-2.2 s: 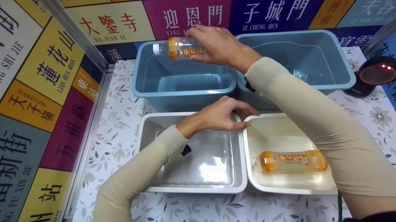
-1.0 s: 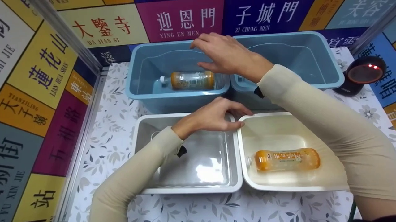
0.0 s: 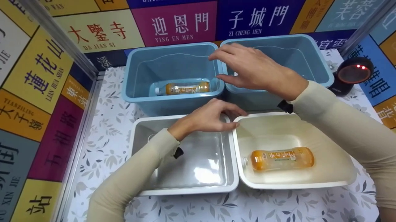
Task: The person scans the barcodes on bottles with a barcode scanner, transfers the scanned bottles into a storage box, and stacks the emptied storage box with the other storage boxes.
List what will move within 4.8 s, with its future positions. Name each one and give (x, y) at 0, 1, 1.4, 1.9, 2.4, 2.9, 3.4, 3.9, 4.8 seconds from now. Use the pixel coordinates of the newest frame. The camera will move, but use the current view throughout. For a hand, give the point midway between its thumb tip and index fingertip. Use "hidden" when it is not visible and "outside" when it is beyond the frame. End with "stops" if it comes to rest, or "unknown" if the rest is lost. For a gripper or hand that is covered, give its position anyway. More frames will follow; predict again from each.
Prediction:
right hand: (219, 67) (253, 70) (265, 78) (270, 90) (276, 100) (280, 108) (278, 118) (273, 132) (268, 146)

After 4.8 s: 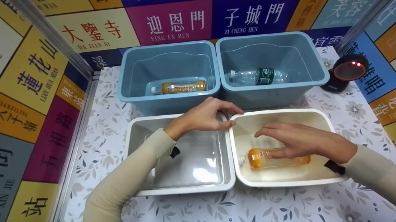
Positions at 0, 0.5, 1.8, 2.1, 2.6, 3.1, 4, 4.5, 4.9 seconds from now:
orange-labeled clear bottle with white cap: (276, 157) (276, 157) (278, 158) (278, 157) (280, 152) (283, 149) (296, 126) (299, 118) (300, 111)
right hand: (265, 144) (267, 150) (268, 156) (269, 155) (272, 150) (274, 145) (288, 123) (290, 112) (295, 104)

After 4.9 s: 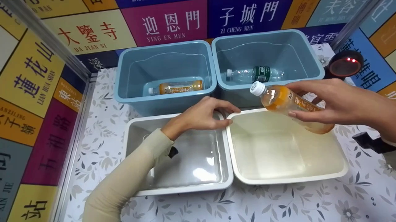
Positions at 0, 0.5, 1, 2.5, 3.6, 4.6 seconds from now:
orange-labeled clear bottle with white cap: (295, 108) (302, 101) (311, 96) (329, 81) (341, 74) (347, 72)
right hand: (290, 101) (298, 93) (307, 87) (326, 70) (340, 62) (348, 61)

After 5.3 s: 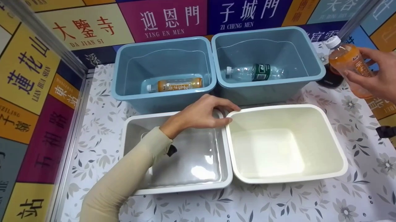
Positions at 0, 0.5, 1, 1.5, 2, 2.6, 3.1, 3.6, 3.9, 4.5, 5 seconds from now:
orange-labeled clear bottle with white cap: (353, 68) (350, 70) (349, 71) (351, 67) (345, 62) (320, 58) (297, 59) (281, 57) (269, 58) (253, 59) (239, 61)
right hand: (353, 59) (349, 60) (349, 61) (350, 60) (346, 56) (324, 53) (300, 55) (282, 55) (270, 56) (253, 57) (240, 59)

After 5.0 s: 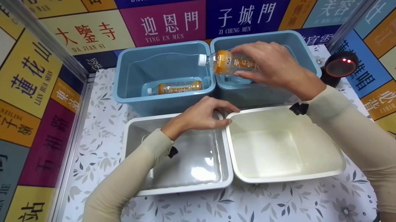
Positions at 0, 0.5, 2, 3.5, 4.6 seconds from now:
orange-labeled clear bottle with white cap: (237, 64) (225, 65) (192, 68) (169, 75) (175, 85)
right hand: (238, 62) (227, 63) (192, 66) (171, 72) (176, 71)

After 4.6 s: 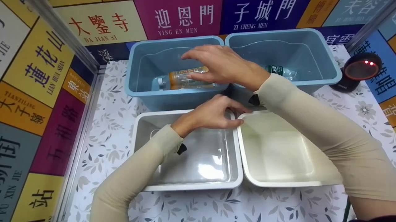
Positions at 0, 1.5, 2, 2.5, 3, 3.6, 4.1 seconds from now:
right hand: (190, 66) (214, 62) (223, 63) (241, 67) (263, 71) (290, 79) (305, 92)

